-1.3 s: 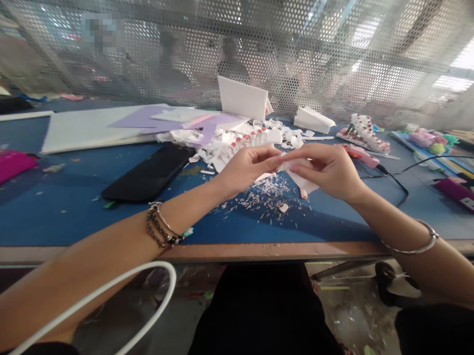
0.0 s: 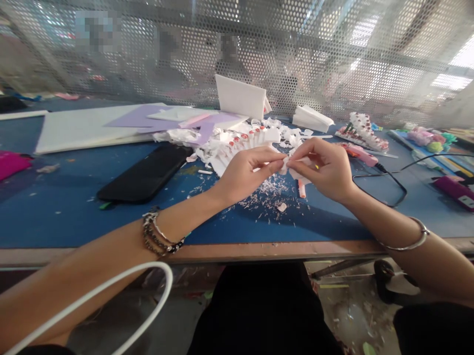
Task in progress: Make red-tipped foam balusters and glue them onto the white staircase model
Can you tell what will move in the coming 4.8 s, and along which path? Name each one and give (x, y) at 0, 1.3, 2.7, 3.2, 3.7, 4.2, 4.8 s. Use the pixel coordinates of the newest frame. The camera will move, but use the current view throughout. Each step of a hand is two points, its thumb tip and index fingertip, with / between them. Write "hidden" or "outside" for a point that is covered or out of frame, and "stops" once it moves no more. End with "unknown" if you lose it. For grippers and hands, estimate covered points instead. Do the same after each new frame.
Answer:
left hand: (286, 164)/(295, 164) (286, 162)/(286, 160) (285, 159)/(286, 163) (286, 161)/(289, 164) stops
right hand: (288, 166)/(293, 164) (290, 159)/(292, 159) (295, 165)/(283, 161) (291, 165)/(293, 165) (286, 166)/(294, 167) (291, 164)/(293, 163) (290, 171)/(296, 168)

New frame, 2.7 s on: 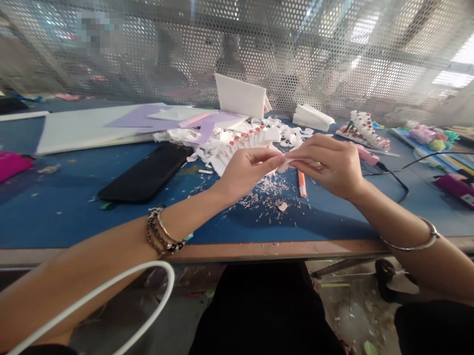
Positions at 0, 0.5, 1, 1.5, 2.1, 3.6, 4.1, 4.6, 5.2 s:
small white foam piece: (286, 164) (289, 166) (291, 171) (293, 170) (293, 172) (294, 167) (293, 166) (291, 166) (289, 168)
left hand: (285, 158)/(287, 162) (286, 160)/(289, 163) (287, 164)/(293, 160) (285, 162)/(293, 160) (285, 165)/(292, 163) (289, 164)/(296, 159) (288, 164)/(295, 155) (285, 162)/(296, 156) (288, 163)/(291, 166)
right hand: (295, 164)/(284, 160) (291, 164)/(294, 164) (287, 166)/(295, 166) (292, 163)/(294, 162) (290, 170)/(297, 167) (294, 159)/(295, 161) (293, 160)/(295, 162) (291, 161)/(296, 159) (290, 164)/(291, 155)

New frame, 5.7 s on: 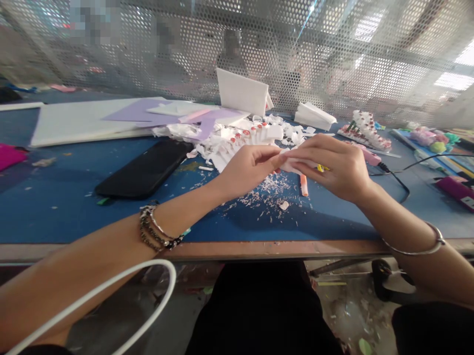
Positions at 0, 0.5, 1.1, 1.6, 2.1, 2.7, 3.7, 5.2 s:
small white foam piece: (289, 164) (290, 161) (291, 164) (293, 167) (296, 166) (298, 157) (289, 166) (290, 162)
left hand: (289, 158)/(288, 171) (290, 160)/(293, 171) (294, 170)/(293, 174) (290, 164)/(295, 172) (292, 164)/(300, 159) (292, 160)/(295, 161) (290, 166)/(290, 172) (290, 165)/(298, 160)
right hand: (297, 166)/(285, 160) (298, 167)/(294, 163) (291, 168)/(299, 165) (296, 164)/(297, 163) (297, 161)/(299, 160) (296, 168)/(293, 149) (301, 166)/(295, 167) (294, 164)/(296, 164)

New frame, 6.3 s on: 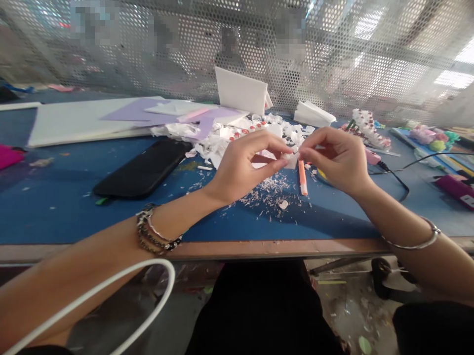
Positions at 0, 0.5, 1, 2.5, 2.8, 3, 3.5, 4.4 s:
small white foam piece: (291, 160) (282, 154) (275, 145) (268, 139) (265, 135) (266, 136) (276, 147) (290, 159)
pink hot glue gun: (372, 156) (372, 156) (363, 117) (326, 106) (327, 106) (345, 103) (351, 116) (367, 148)
left hand: (287, 162)/(292, 154) (280, 158)/(283, 154) (272, 153)/(269, 147) (268, 147)/(262, 143) (267, 143)/(259, 138) (268, 144)/(260, 139) (277, 158)/(266, 151) (286, 169)/(279, 167)

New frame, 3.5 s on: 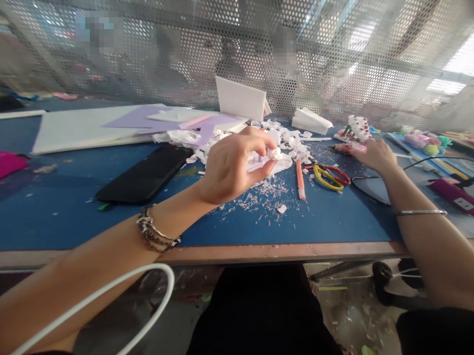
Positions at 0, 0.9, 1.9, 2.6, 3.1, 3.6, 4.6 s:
small white foam piece: (274, 154) (288, 165) (292, 171) (291, 170) (290, 171) stops
pink hot glue gun: (345, 124) (360, 154) stops
left hand: (275, 164)/(265, 158) (284, 175)/(277, 173) (289, 179)/(290, 179) (289, 182)/(303, 162) (289, 179)/(302, 164) (286, 177)/(291, 155) (287, 176)/(287, 150)

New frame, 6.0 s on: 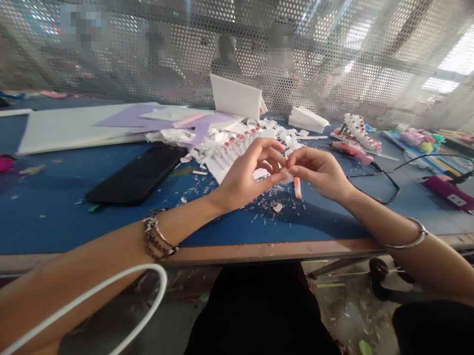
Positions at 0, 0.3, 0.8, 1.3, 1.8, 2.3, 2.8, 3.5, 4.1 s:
left hand: (284, 179)/(285, 152) (285, 179)/(284, 153) (286, 181)/(283, 157) (287, 179)/(284, 161) (284, 176)/(289, 156) (282, 173)/(289, 163) (283, 174)/(282, 168) (283, 175)/(281, 165) (288, 178)/(282, 173)
right hand: (290, 172)/(289, 168) (291, 173)/(288, 169) (287, 172)/(281, 163) (289, 173)/(281, 171) (289, 170)/(284, 167) (293, 164)/(287, 167) (289, 167)/(292, 181) (288, 168)/(287, 172) (283, 181)/(288, 179)

